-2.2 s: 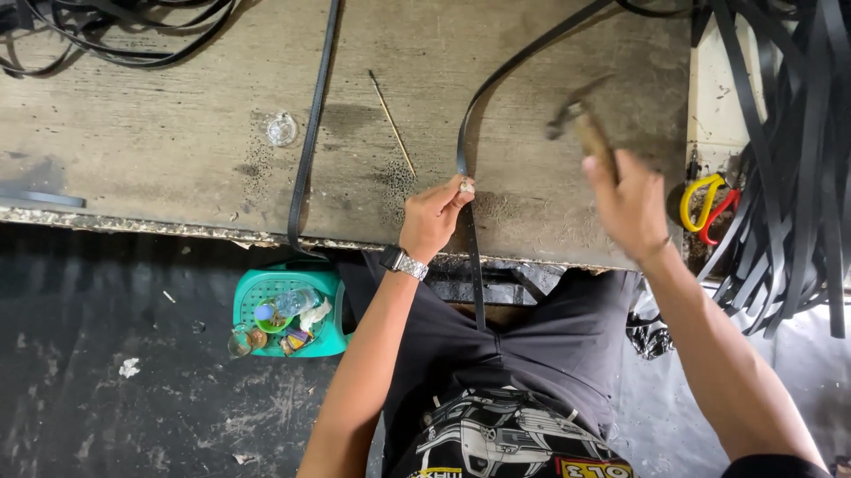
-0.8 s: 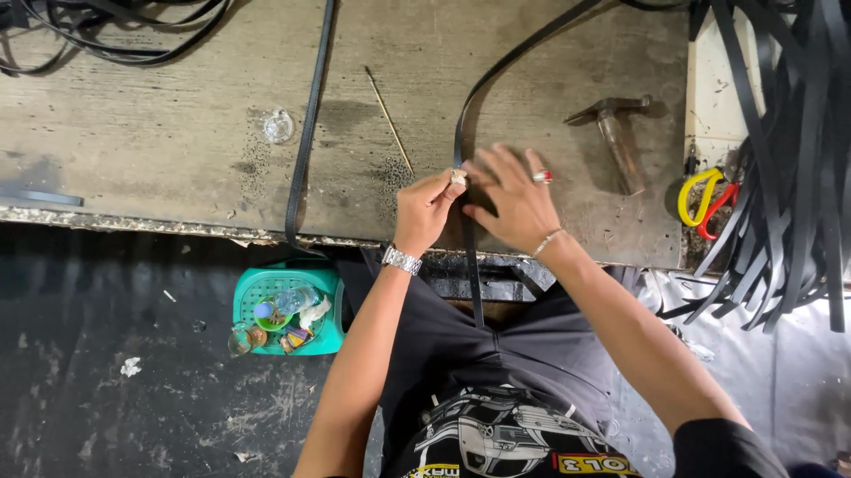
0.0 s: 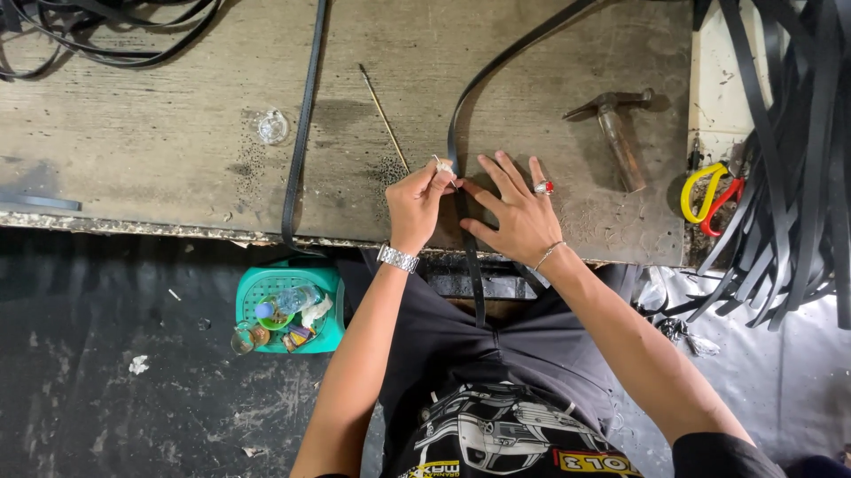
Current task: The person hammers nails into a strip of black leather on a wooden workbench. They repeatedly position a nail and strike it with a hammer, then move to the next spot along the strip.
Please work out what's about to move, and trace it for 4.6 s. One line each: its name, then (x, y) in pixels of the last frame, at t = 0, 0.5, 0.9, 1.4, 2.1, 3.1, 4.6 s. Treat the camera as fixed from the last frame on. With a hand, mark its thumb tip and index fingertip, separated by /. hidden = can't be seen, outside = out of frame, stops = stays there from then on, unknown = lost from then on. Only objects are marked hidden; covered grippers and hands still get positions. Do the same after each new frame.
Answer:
hammer with wooden handle: (616, 133) (616, 133) (616, 133) (616, 133) (619, 125) (514, 165) (611, 129)
small metal punch wrapped in white tape: (444, 167) (446, 169) (447, 170) (446, 170) (460, 180) (464, 182) (442, 167)
left hand: (439, 173)/(443, 163) (444, 174)/(446, 163) (445, 176)/(445, 163) (448, 175)/(448, 162) (468, 185)/(464, 182) (470, 187)/(467, 182) (442, 169)/(444, 157)
right hand: (461, 222)/(463, 185) (461, 222)/(463, 185) (460, 223)/(464, 184) (461, 223)/(464, 185) (612, 151)/(640, 142) (518, 194)/(539, 186) (456, 221)/(458, 182)

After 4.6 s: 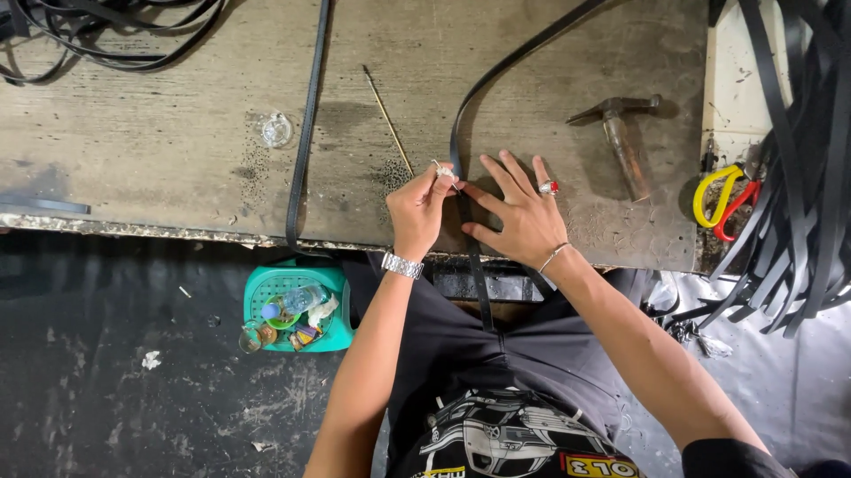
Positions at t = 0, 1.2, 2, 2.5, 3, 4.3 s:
hammer with wooden handle: (620, 141) (620, 141) (498, 181) (530, 160) (619, 137) (619, 137)
small metal punch wrapped in white tape: (445, 173) (457, 179) (464, 184) (466, 182) (461, 182) (407, 261)
black leather strip: (472, 93) (472, 93) (472, 93) (472, 93) (472, 93) (440, 106)
left hand: (445, 174)/(448, 162) (465, 184)/(465, 175) (468, 190)/(466, 176) (469, 192)/(469, 175) (467, 189)/(467, 176) (405, 254)/(418, 269)
right hand: (461, 227)/(462, 187) (540, 174)/(561, 139) (512, 207)/(534, 199) (543, 193)/(558, 196) (543, 177)/(554, 147) (426, 243)/(430, 195)

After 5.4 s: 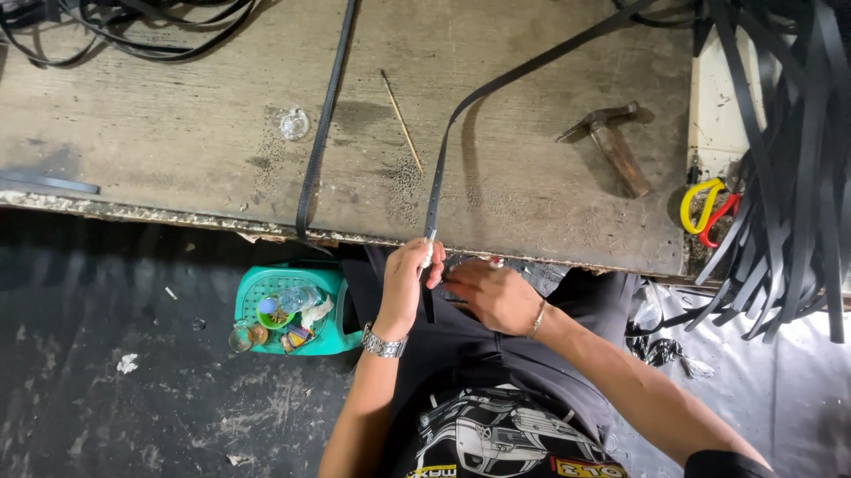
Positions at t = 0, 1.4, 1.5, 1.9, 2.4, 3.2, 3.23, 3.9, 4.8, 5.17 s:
small metal punch wrapped in white tape: (427, 252) (497, 196) stops
black leather strip: (471, 98) (541, 19) outside (374, 153) (282, 190) hidden hidden hidden hidden hidden
black leather strip: hidden hidden hidden hidden hidden hidden hidden (782, 212) (735, 142) (617, 104)
left hand: (427, 247)/(437, 265) (508, 65)/(557, 76) (515, 46)/(557, 46) (222, 251)/(234, 200) (69, 285)/(86, 268) (332, 147)/(332, 125) (351, 151)/(355, 132) (658, 242)/(676, 240) (671, 243)/(686, 241) (561, 229)/(571, 228)
right hand: (464, 296)/(446, 286) (564, 226)/(556, 212) (578, 214)/(572, 195) (539, 100)/(515, 77) (512, 39)/(494, 23) (450, 170)/(445, 143) (462, 184)/(457, 158) (752, 293)/(759, 278) (674, 271)/(663, 268) (600, 196)/(573, 197)

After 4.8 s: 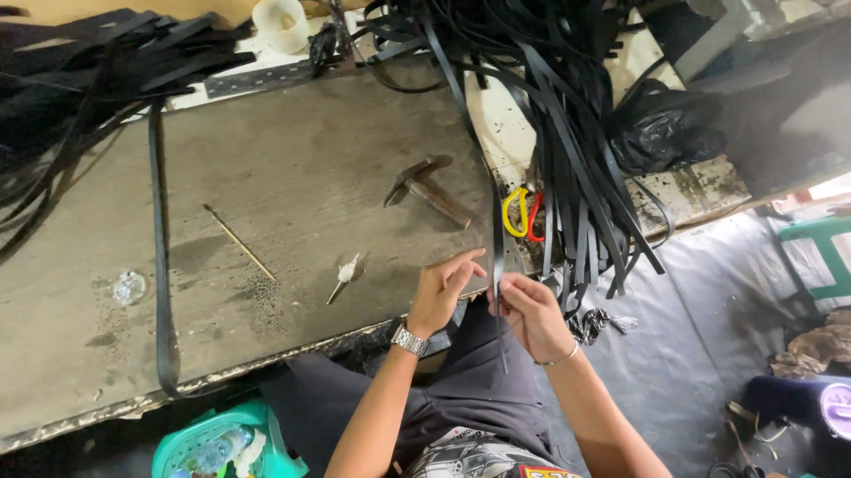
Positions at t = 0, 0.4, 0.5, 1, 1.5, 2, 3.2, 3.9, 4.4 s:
small metal punch wrapped in white tape: (346, 274) (346, 274) (346, 274) (346, 274) (384, 257) (368, 282) (314, 259) (325, 260) (330, 260)
black leather strip: (487, 166) (376, 176) (355, 181) (279, 169) (290, 154) (278, 165) (285, 176) (286, 183) (290, 194)
left hand: (473, 266)/(488, 256) (387, 290)/(396, 285) (364, 299)/(370, 295) (328, 296)/(323, 285) (336, 266)/(332, 259) (335, 290)/(329, 269) (311, 262)/(311, 242) (326, 263)/(327, 249) (333, 263)/(333, 250)
right hand: (499, 280)/(490, 282) (408, 248)/(394, 254) (353, 223)/(349, 214) (321, 203)/(318, 191) (383, 266)/(394, 258) (369, 291)/(372, 280) (356, 302)/(347, 265) stops

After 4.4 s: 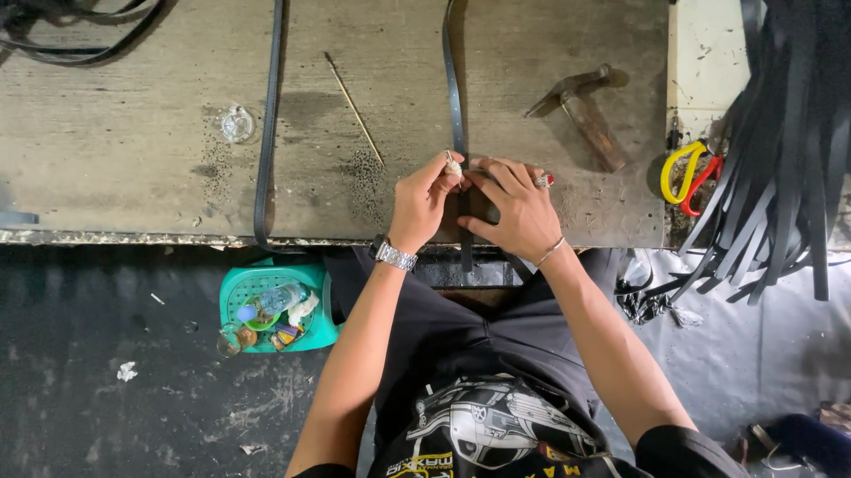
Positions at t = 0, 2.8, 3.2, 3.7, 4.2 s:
hammer with wooden handle: (585, 117) (585, 117) (585, 114) (512, 181) (561, 154)
small metal punch wrapped in white tape: (453, 167) (467, 185) stops
left hand: (459, 172)/(464, 158) (470, 187)/(479, 182) (478, 190)/(482, 172) stops
right hand: (465, 221)/(470, 175) (643, 402)/(619, 370) (585, 139)/(612, 135) (521, 211)/(544, 209) (559, 186)/(578, 194)

